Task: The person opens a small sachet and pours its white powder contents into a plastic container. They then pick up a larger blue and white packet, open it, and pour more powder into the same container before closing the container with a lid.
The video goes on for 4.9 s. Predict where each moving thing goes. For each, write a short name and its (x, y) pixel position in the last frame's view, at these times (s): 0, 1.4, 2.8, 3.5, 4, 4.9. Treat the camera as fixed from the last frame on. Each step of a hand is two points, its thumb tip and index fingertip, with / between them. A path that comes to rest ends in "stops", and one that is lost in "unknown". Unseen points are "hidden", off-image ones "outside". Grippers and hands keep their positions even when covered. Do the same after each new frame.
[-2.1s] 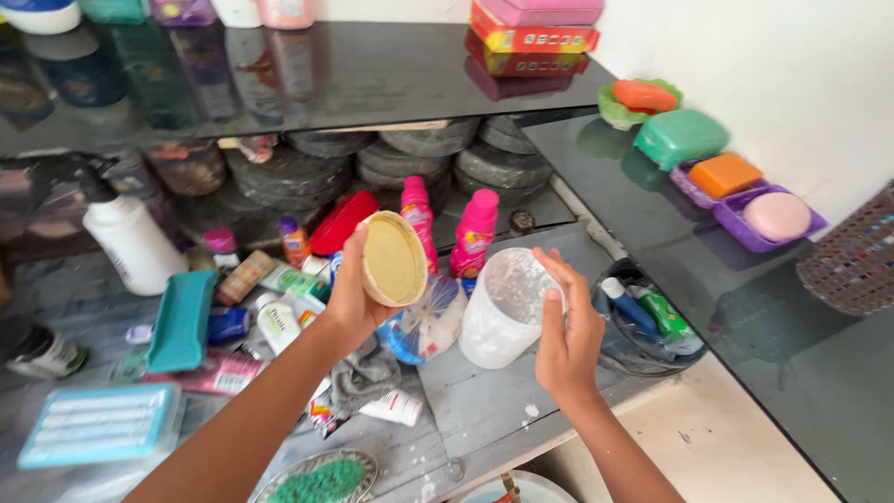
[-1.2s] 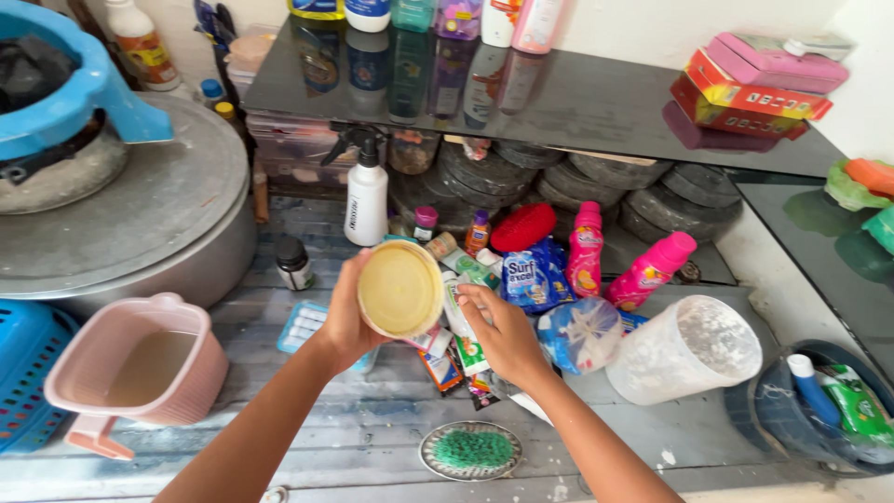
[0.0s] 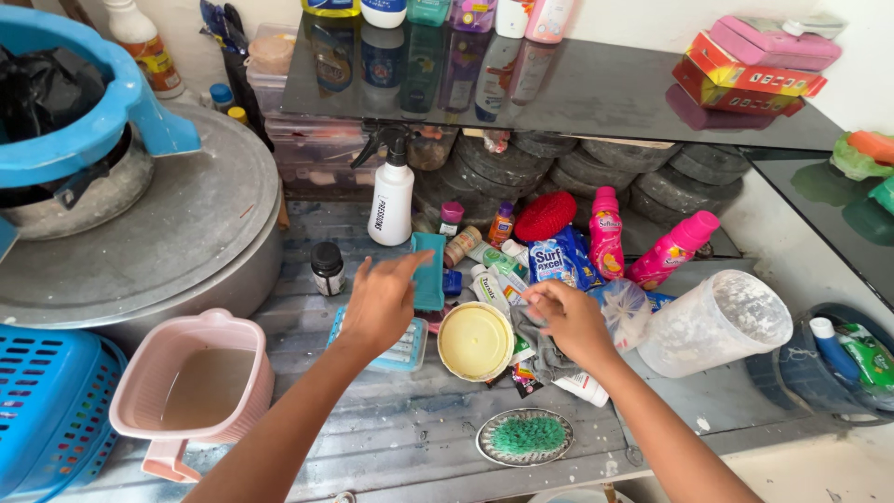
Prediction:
clear plastic bag holding a powder sachet: (624, 312) (624, 312) (574, 324) (572, 332) (553, 315) (509, 320)
left hand: (415, 282)/(431, 250) (609, 301)/(624, 299) (575, 295)/(574, 291) (579, 302)/(576, 300) (552, 279)/(552, 275) (501, 289)/(505, 288)
right hand: (533, 297)/(525, 294) (729, 298)/(723, 288) (600, 310)/(594, 295) (590, 304)/(594, 298) (578, 279)/(575, 273) (526, 291)/(527, 284)

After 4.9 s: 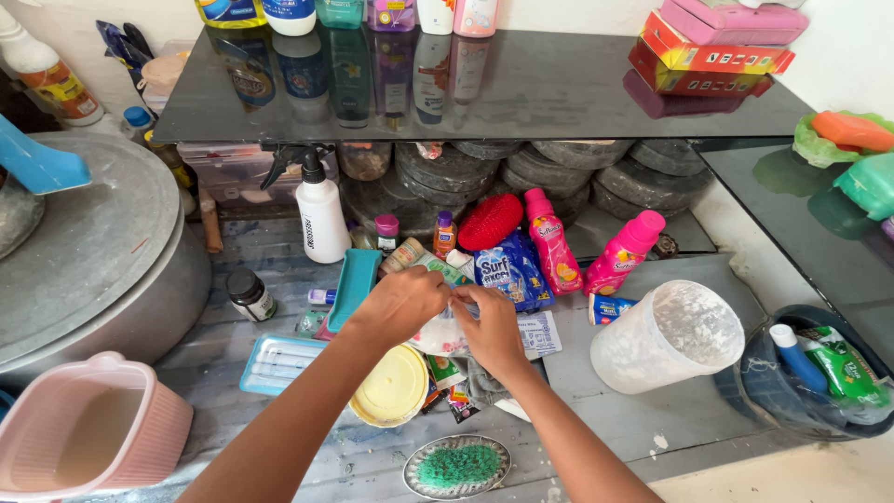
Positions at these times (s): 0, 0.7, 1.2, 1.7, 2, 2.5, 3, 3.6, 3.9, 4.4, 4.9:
right hand: (452, 303)/(455, 295) (448, 299)/(451, 293) (445, 299)/(449, 294) (439, 311)/(446, 296) (437, 322)/(448, 307) (444, 315)/(445, 308) (435, 308)/(446, 304) (438, 311)/(444, 303) (439, 311)/(447, 307) (436, 305)/(446, 303) (428, 315)/(440, 303)

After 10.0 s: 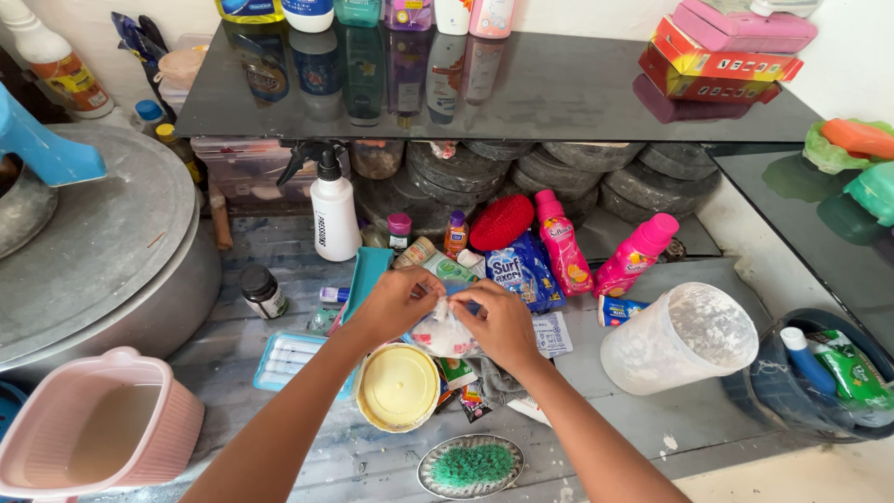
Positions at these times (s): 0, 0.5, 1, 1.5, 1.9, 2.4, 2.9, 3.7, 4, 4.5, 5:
left hand: (440, 297)/(439, 292) (436, 308)/(434, 306) (430, 306)/(432, 302) (437, 300)/(435, 291) (437, 305)/(433, 301) (436, 305)/(431, 297) (438, 315)/(436, 310) (446, 305)/(442, 294) (441, 305)/(438, 297) (444, 304)/(441, 297) (445, 321)/(435, 314)
right hand: (452, 307)/(455, 302) (452, 307)/(460, 301) (453, 307)/(459, 301) (453, 305)/(458, 303) (453, 305)/(455, 301) (440, 301)/(450, 297) (448, 312)/(459, 304) (455, 299)/(478, 285) (454, 306)/(481, 286) (450, 305)/(455, 298) (446, 319)/(458, 319)

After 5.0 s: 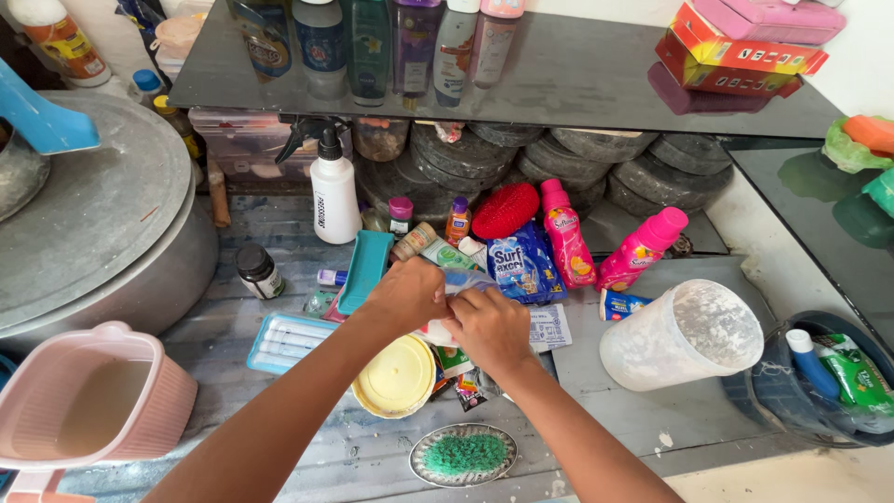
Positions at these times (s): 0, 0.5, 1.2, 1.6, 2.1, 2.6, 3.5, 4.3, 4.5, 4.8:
left hand: (443, 312)/(434, 304) (441, 305)/(432, 296) (450, 285)/(436, 282) (442, 283)/(442, 278) (434, 282)/(439, 276) (429, 292)/(433, 290) (441, 298)/(436, 288) (433, 289)/(435, 288) (442, 279)/(441, 277) (437, 278)/(437, 279)
right hand: (444, 310)/(457, 310) (446, 307)/(455, 298) (459, 285)/(464, 280) (456, 288)/(458, 280) (455, 284)/(463, 279) (453, 294)/(455, 289) (456, 300)/(457, 295) (446, 302)/(456, 290) (446, 294)/(457, 283) (449, 295)/(461, 289)

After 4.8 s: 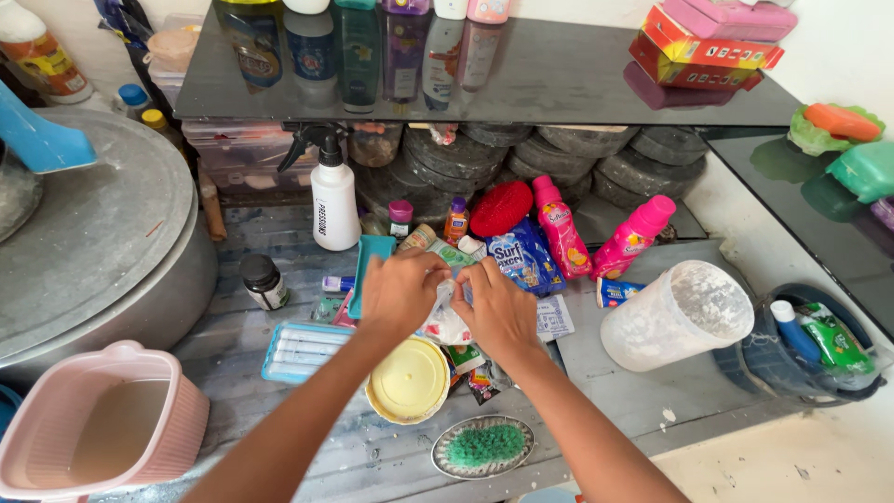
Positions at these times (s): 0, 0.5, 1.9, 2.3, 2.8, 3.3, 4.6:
clear plastic bag holding a powder sachet: (446, 319) (453, 324) (451, 306) (462, 313) (449, 315) (479, 317) (486, 303)
left hand: (443, 274)/(443, 275) (455, 278)/(453, 274) (394, 272)/(393, 266) (431, 294)/(444, 280) (415, 314)/(430, 311) (459, 331)/(468, 314) (458, 329)/(459, 310)
right hand: (456, 290)/(467, 283) (450, 301)/(459, 287) (493, 265)/(482, 271) (490, 266)/(473, 280) (474, 328)/(449, 309) (484, 350)/(503, 278) (515, 299)/(506, 267)

